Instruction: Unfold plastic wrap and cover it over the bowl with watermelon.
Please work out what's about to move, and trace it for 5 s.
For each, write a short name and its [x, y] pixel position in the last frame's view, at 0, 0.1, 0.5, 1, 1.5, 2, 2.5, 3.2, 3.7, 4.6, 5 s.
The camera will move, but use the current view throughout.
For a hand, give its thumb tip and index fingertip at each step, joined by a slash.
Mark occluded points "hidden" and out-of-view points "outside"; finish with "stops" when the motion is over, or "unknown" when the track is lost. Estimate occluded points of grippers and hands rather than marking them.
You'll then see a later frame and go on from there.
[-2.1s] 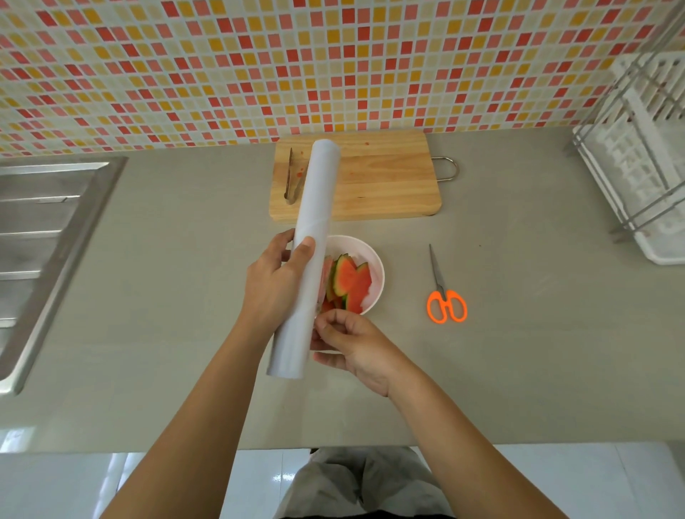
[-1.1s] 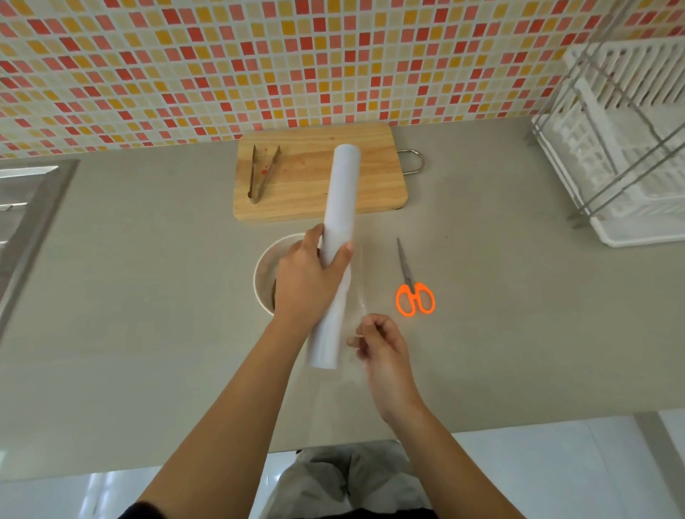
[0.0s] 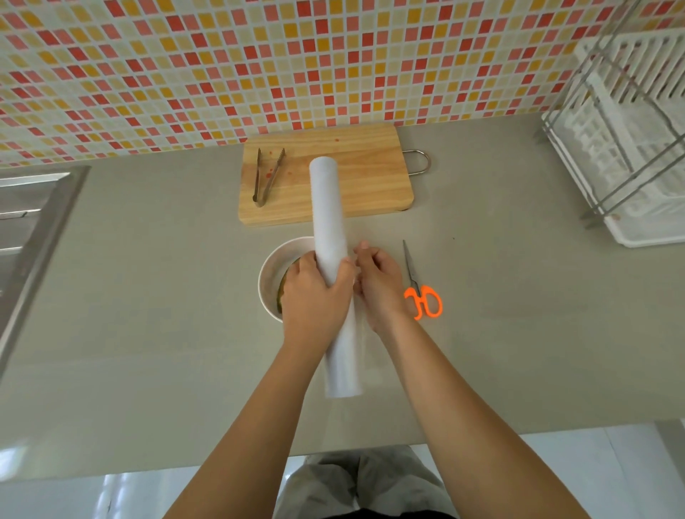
white plastic wrap roll: [334, 274] [337, 277] [344, 277] [335, 281] [311, 281] [307, 279] [282, 285] [241, 283] [238, 297] [254, 293] [256, 291]
left hand: [339, 259]/[328, 269] [330, 260]/[324, 273] [358, 272]/[327, 270] [341, 270]/[320, 264] [320, 271]/[291, 269] [324, 268]/[295, 275] [286, 263]/[278, 284] [239, 272]/[229, 286] [248, 287]/[232, 294] [264, 283]/[250, 289] [265, 281]/[251, 289]
right hand: [363, 245]/[357, 264] [366, 251]/[361, 267] [358, 256]/[352, 266] [358, 254]/[351, 266] [362, 256]/[357, 267] [362, 257]/[355, 268] [361, 256]/[355, 269] [362, 255]/[356, 269] [364, 255]/[358, 269] [365, 273]/[357, 285] [361, 248]/[344, 237]

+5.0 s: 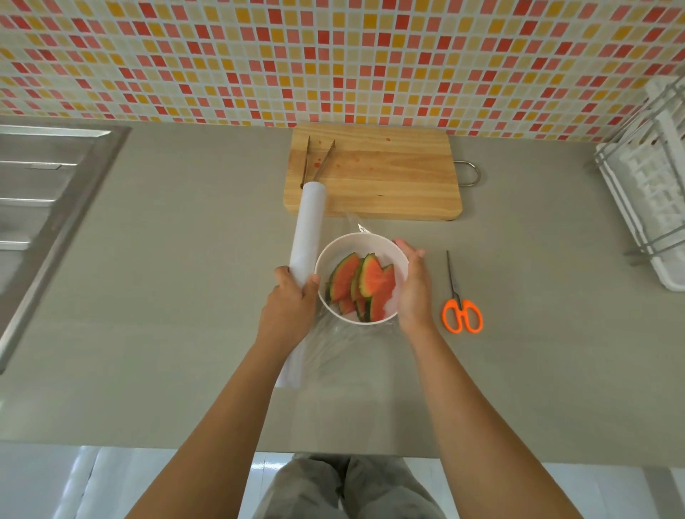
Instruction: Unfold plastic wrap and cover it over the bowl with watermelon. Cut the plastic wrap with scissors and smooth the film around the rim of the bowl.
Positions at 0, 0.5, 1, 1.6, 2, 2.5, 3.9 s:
white plastic wrap roll: [301, 280] [290, 282] [288, 277] [282, 274] [282, 276] [281, 276] [278, 280]
orange-handled scissors: [457, 299] [457, 299] [457, 299] [457, 299] [457, 299] [459, 300] [293, 444]
left hand: [313, 273]/[294, 277] [295, 281]/[284, 292] [287, 288]/[283, 296] [277, 298]/[277, 315] [277, 301]/[277, 315] [272, 309]/[274, 315] [269, 313]/[274, 317]
right hand: [412, 252]/[394, 239] [410, 255]/[391, 256] [413, 253]/[397, 251] [412, 252]/[394, 254] [416, 253]/[394, 258] [454, 310]/[470, 304] [270, 463]/[281, 454]

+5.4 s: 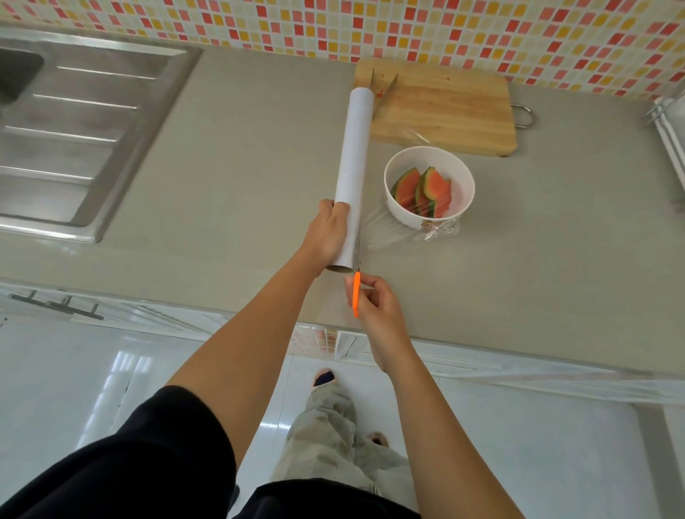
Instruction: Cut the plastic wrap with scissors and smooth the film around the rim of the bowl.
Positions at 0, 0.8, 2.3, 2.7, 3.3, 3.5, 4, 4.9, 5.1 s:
white plastic wrap roll: [350, 179] [351, 179] [322, 191] [307, 192] [279, 204] [254, 173] [267, 174] stops
orange-handled scissors: [358, 271] [364, 235] [346, 169] [336, 153] [339, 136] [323, 165] [310, 201] stops
left hand: [341, 206]/[344, 217] [342, 207]/[344, 213] [307, 216]/[313, 222] [290, 215]/[299, 223] [252, 224]/[267, 234] [239, 197]/[250, 211] [256, 186]/[259, 197] [252, 187]/[239, 184] [251, 177]/[235, 170]
right hand: [344, 276]/[348, 277] [354, 239]/[355, 240] [333, 166]/[335, 177] [326, 154]/[326, 167] [330, 134]/[329, 145] [312, 163]/[316, 175] [302, 204]/[316, 198] [300, 195]/[310, 194] [305, 166]/[312, 162]

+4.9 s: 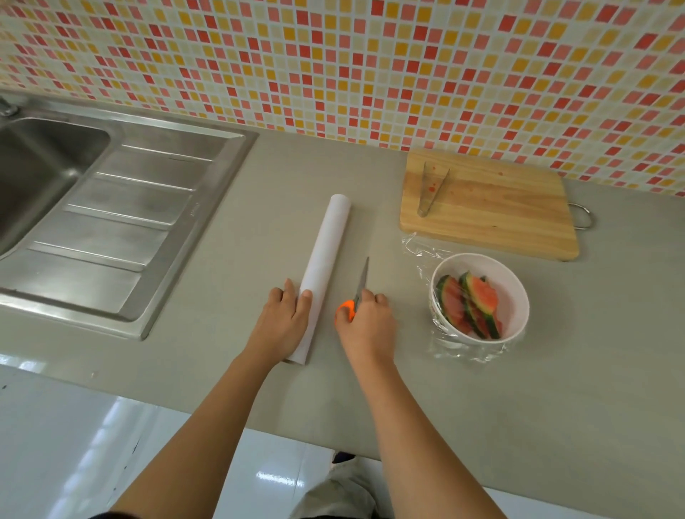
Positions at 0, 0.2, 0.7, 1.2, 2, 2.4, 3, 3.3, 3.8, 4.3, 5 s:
white bowl of watermelon slices: [479, 299] [479, 299] [479, 299] [476, 301] [472, 300] [472, 299] [470, 299] [470, 300] [472, 299] [469, 300] [464, 303]
left hand: [305, 291]/[289, 280] [307, 283]/[288, 269] [419, 259]/[435, 294] [436, 237]/[453, 269] [425, 248]/[439, 255] [427, 240]/[438, 253] [429, 235]/[444, 246] [425, 231]/[443, 249] [437, 250]/[432, 267] [425, 255]/[427, 268] [421, 283]/[420, 254]
right hand: [355, 302]/[363, 298] [366, 281]/[372, 272] [533, 260]/[503, 294] [485, 262]/[490, 277] [500, 266]/[498, 271] [512, 252]/[494, 255] [516, 254]/[499, 251] [515, 254]/[500, 251] [516, 253]/[500, 251] [512, 249]/[495, 247] [510, 278]/[510, 255]

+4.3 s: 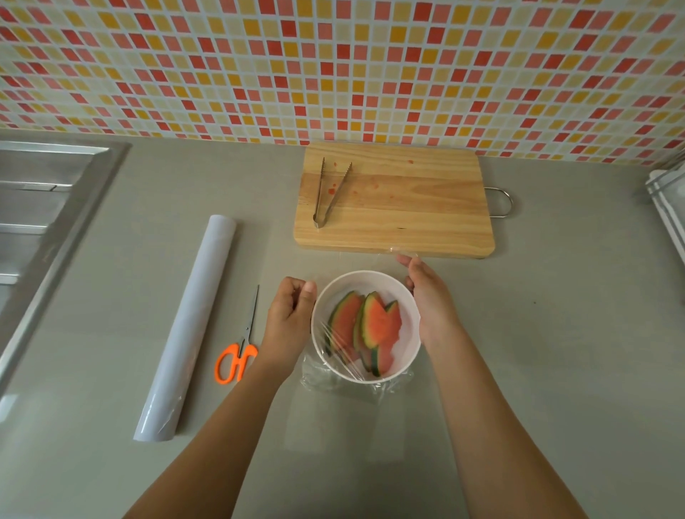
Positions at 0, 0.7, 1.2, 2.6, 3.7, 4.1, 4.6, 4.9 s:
white bowl of watermelon slices: [366, 326] [368, 326] [371, 326] [375, 329] [382, 328] [386, 321] [380, 323] [380, 325]
clear plastic wrap sheet: [364, 326] [365, 328] [368, 329] [373, 332] [382, 332] [386, 324] [380, 327] [380, 329]
left hand: [310, 282]/[312, 298] [315, 311]/[305, 281] [297, 290]/[304, 276] [343, 259]/[362, 297] [345, 250]/[367, 284] [340, 249]/[368, 281] [335, 252]/[345, 278] [321, 262]/[354, 288]
right hand: [413, 259]/[393, 260] [417, 290]/[421, 260] [410, 293]/[403, 274] [418, 260]/[399, 309] [454, 258]/[390, 290] [444, 233]/[399, 295] [420, 240]/[408, 305] [429, 241]/[403, 287]

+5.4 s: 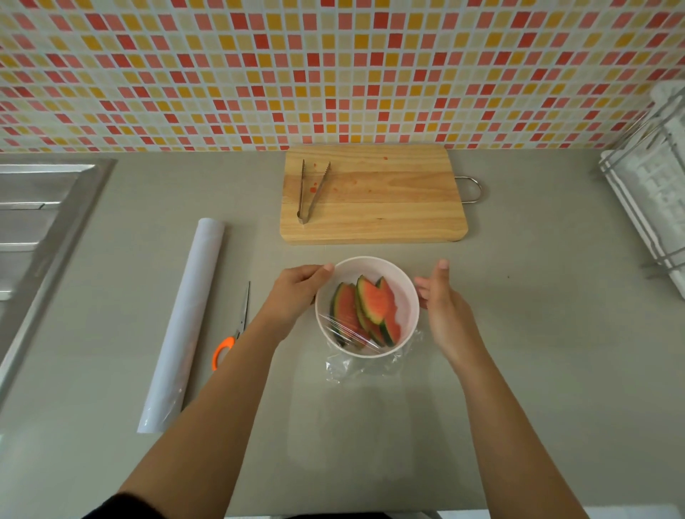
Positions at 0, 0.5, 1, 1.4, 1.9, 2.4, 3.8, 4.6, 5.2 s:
white bowl of watermelon slices: [367, 306] [369, 309] [367, 323] [376, 322] [380, 326] [375, 324] stops
clear plastic wrap sheet: [367, 310] [371, 311] [370, 323] [377, 320] [380, 323] [375, 321] stops
left hand: [329, 262]/[342, 278] [289, 289]/[319, 315] [300, 278]/[321, 288] [339, 281]/[351, 303] [366, 263]/[370, 291] [349, 270]/[352, 291] [344, 269]/[347, 271] [333, 283]/[342, 262] [336, 282]/[343, 264]
right hand: [448, 259]/[404, 277] [452, 227]/[417, 221] [414, 283]/[410, 307] [407, 249]/[396, 264] [420, 290]/[409, 312] [412, 275]/[402, 301] [409, 269]/[397, 273] [418, 293]/[417, 275] [470, 283]/[471, 261]

